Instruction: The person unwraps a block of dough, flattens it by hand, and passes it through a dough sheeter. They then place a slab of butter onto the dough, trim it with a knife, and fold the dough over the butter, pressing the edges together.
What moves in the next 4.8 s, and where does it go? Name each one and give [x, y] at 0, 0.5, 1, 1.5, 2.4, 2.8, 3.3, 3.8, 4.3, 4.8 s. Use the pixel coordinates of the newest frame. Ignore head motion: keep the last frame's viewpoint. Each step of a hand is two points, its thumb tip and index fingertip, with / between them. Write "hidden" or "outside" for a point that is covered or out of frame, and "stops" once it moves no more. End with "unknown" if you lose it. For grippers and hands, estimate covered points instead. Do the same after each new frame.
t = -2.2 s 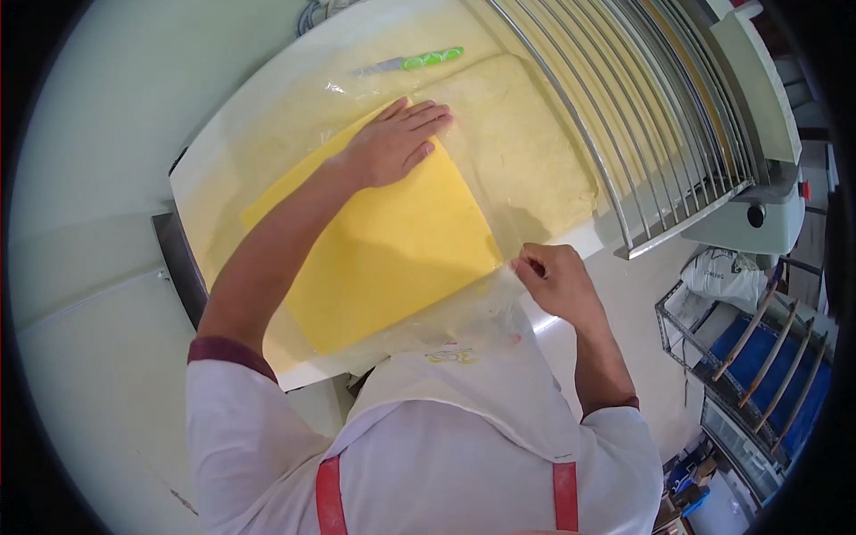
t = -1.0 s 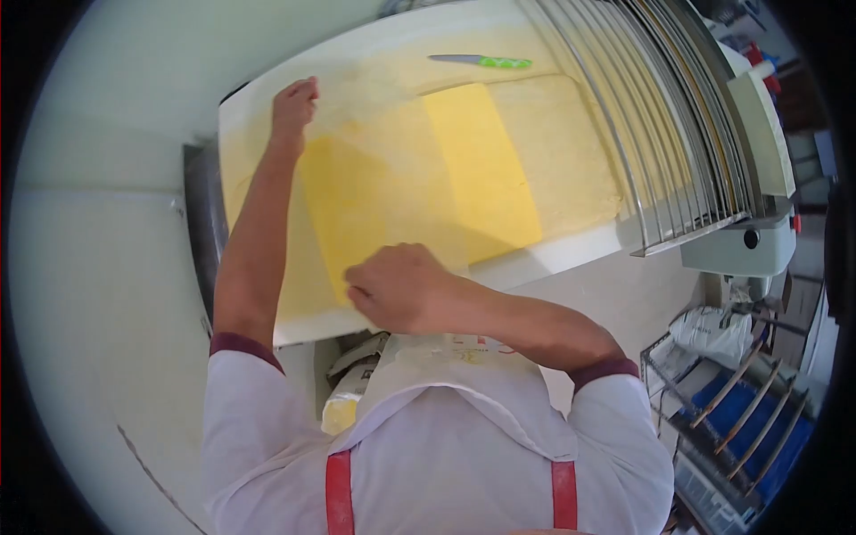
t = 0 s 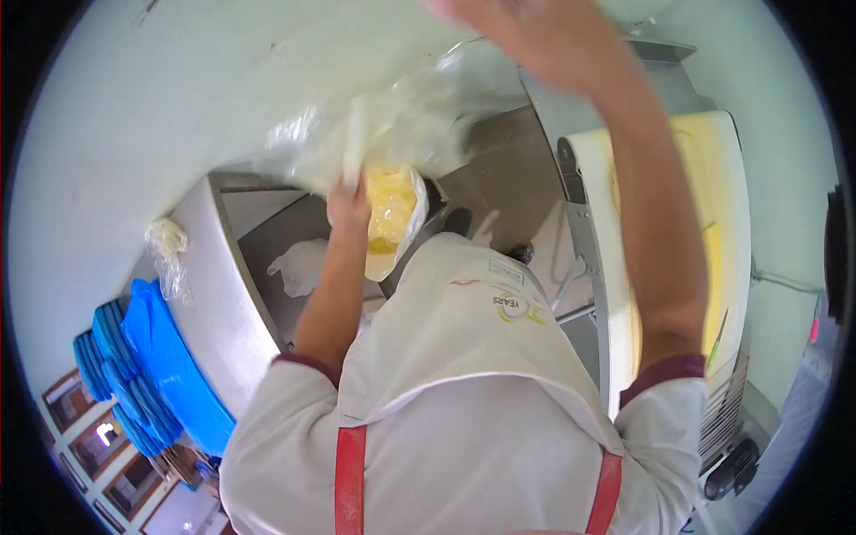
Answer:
clear plastic wrapping sheet: [381, 134] [377, 186] [365, 218] hidden hidden hidden hidden hidden hidden hidden
pale dough sheet: [705, 227] [705, 227] [705, 227] [705, 227] [690, 405] [697, 401] [714, 354] [722, 334] [729, 325] [711, 332]
left hand: [337, 173]/[343, 164] [376, 221]/[390, 191] [388, 219]/[395, 205] [373, 160]/[376, 151] [689, 398]/[694, 385] [688, 405]/[691, 392] [755, 301]/[740, 314] [723, 313]/[725, 296] [731, 293]/[735, 285] [726, 300]/[722, 295]
right hand: [440, 11]/outside [505, 227]/[504, 217] [492, 244]/[493, 235] [600, 301]/[603, 290] [648, 430]/[645, 429] [650, 430]/[647, 423] [669, 371]/[685, 358] [727, 303]/[726, 303] [732, 302]/[733, 298] [726, 303]/[720, 302]

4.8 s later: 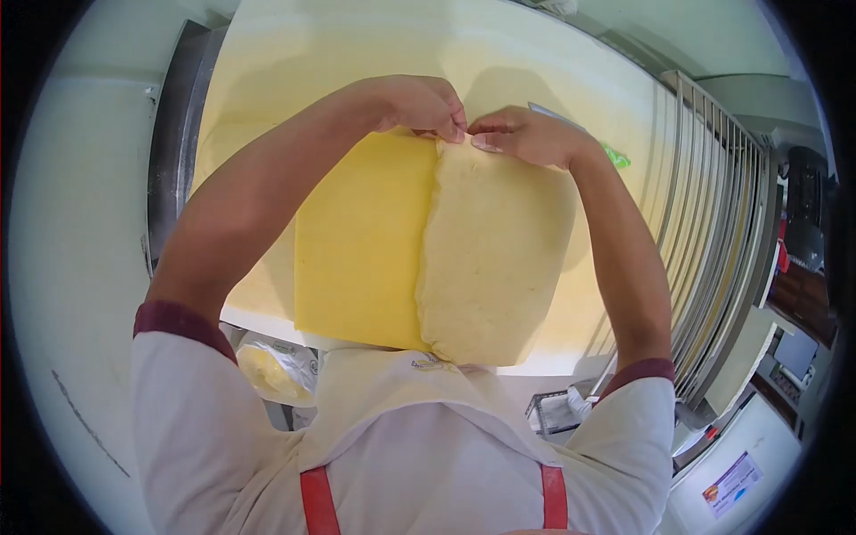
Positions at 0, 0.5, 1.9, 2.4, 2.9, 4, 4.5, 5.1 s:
left hand: [465, 140]/[454, 142] [484, 149]/[472, 147] [543, 166]/[532, 162] [556, 164]/[547, 162] [588, 176]/[578, 175] [437, 364]/[435, 348] [416, 370]/[415, 365] [394, 363]/[397, 360]
right hand: [477, 138]/[476, 141] [500, 150]/[503, 150] [554, 157]/[551, 159] [571, 167]/[568, 170] [597, 279]/[597, 265] [457, 351]/[467, 322] [411, 350]/[418, 321] [422, 359]/[417, 356]

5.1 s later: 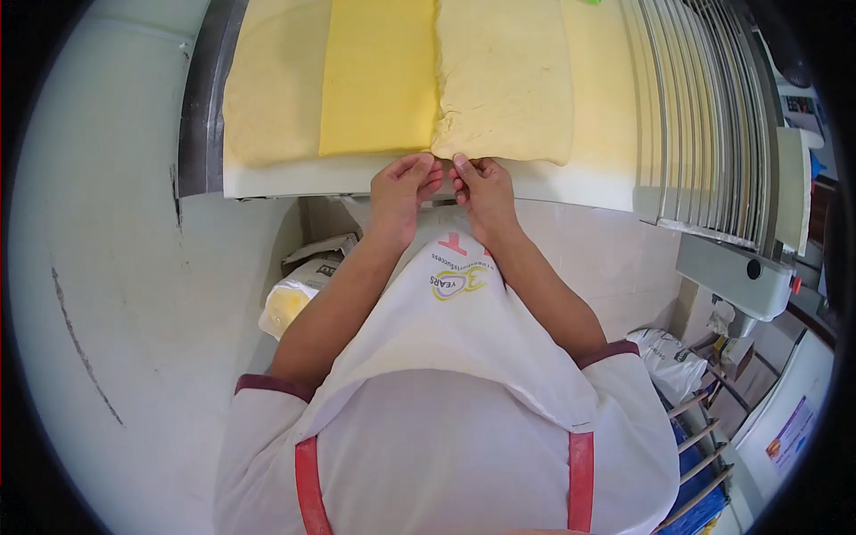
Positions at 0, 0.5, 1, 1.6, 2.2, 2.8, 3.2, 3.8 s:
pale dough sheet: [468, 74] [467, 76] [472, 77] [467, 79] [464, 81] [459, 81] [471, 62] [314, 96]
left hand: [427, 155]/[432, 161] [465, 160]/[468, 162] [496, 162]/[498, 159] [514, 157]/[514, 157] [527, 157]/[522, 152] [527, 157]/[522, 150] [312, 176]/[318, 172] [237, 116]/[238, 127]
right hand: [459, 155]/[453, 163] [484, 153]/[475, 163] [503, 157]/[496, 165] [525, 164]/[522, 176] [546, 159]/[539, 164] [566, 163]/[558, 170] [615, 100]/[613, 81] [255, 35]/[256, 16]

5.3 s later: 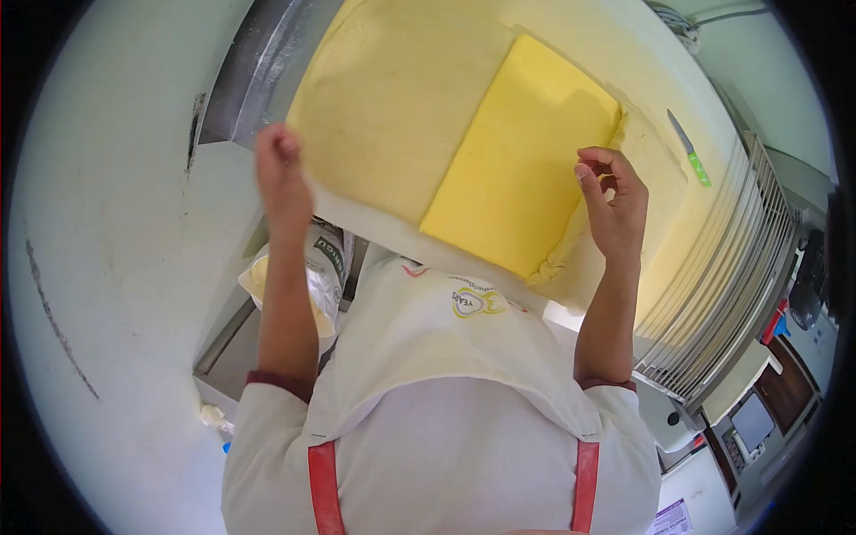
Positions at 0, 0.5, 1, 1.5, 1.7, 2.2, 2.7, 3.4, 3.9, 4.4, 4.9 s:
pale dough sheet: [415, 120] [415, 120] [410, 110] [402, 106] [574, 190] [593, 191] [597, 168] [570, 173] [581, 166] [588, 167] [595, 172]
left hand: [290, 135]/[294, 138] [342, 334]/[343, 336] [327, 148]/[322, 137] [355, 190]/[327, 157] [532, 287]/[533, 249] [610, 85]/[619, 71] [619, 91]/[616, 82] [596, 81]/[581, 76] [587, 65]/[573, 58] [552, 47]/[538, 45] [544, 31]/[533, 30]
right hand: [578, 168]/[583, 157] [512, 81]/[511, 59] [381, 9]/outside outside [640, 87]/[637, 69] [627, 108]/[630, 91] [630, 101]/[633, 90] [628, 106]/[627, 111] [670, 138]/[677, 122] [644, 200]/[660, 178] [633, 207]/[652, 182]

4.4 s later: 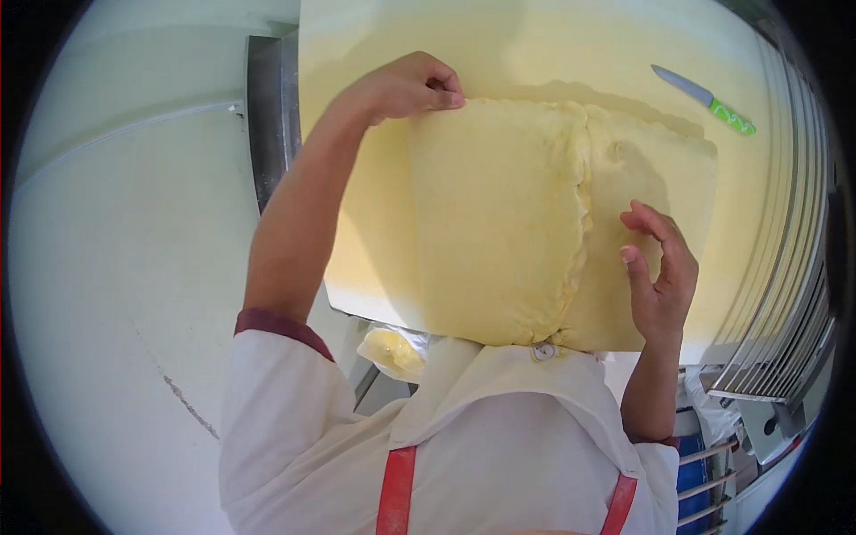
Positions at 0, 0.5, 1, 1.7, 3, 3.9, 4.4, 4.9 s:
pale dough sheet: [555, 221] [563, 224] [587, 234] [594, 276] [558, 332] [554, 296] [552, 270] [553, 275]
left hand: [459, 103]/[450, 107] [439, 94]/[434, 97] [594, 88]/[573, 93] [634, 145]/[620, 94] [472, 286]/[466, 235] [525, 337]/[545, 307] [533, 354]/[545, 346] [531, 358]/[539, 351]
right hand: [622, 246]/[638, 206] [610, 259]/[623, 220] [546, 260]/[588, 202] [544, 321]/[578, 266] [517, 362]/[546, 335] [528, 363]/[527, 355] [550, 363]/[545, 353] [548, 347]/[559, 335]

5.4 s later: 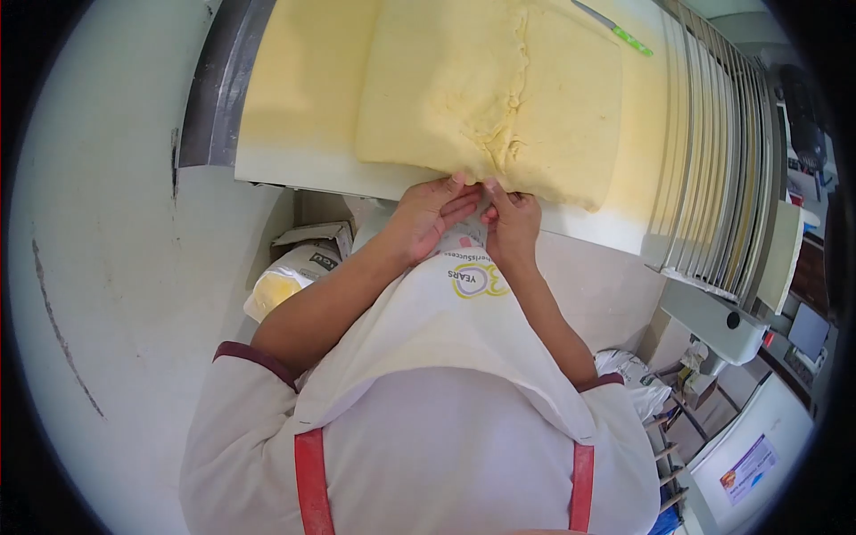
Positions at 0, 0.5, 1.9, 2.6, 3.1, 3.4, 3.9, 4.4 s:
pale dough sheet: [498, 91] [495, 91] [476, 91] [498, 90] [512, 90] [515, 81] stops
left hand: [461, 172]/[465, 175] [434, 167]/[440, 171] [380, 157]/[391, 164] [366, 154]/[374, 164] [489, 168]/[502, 129] [492, 153]/[500, 115] [509, 111]/[510, 79] [512, 84]/[513, 57]
right hand: [487, 176]/[493, 173] [470, 178]/[474, 182] [437, 166]/[427, 174] [487, 180]/[474, 191] [504, 160]/[523, 157] [520, 148]/[534, 141] [517, 115]/[529, 107] [522, 92]/[534, 88]

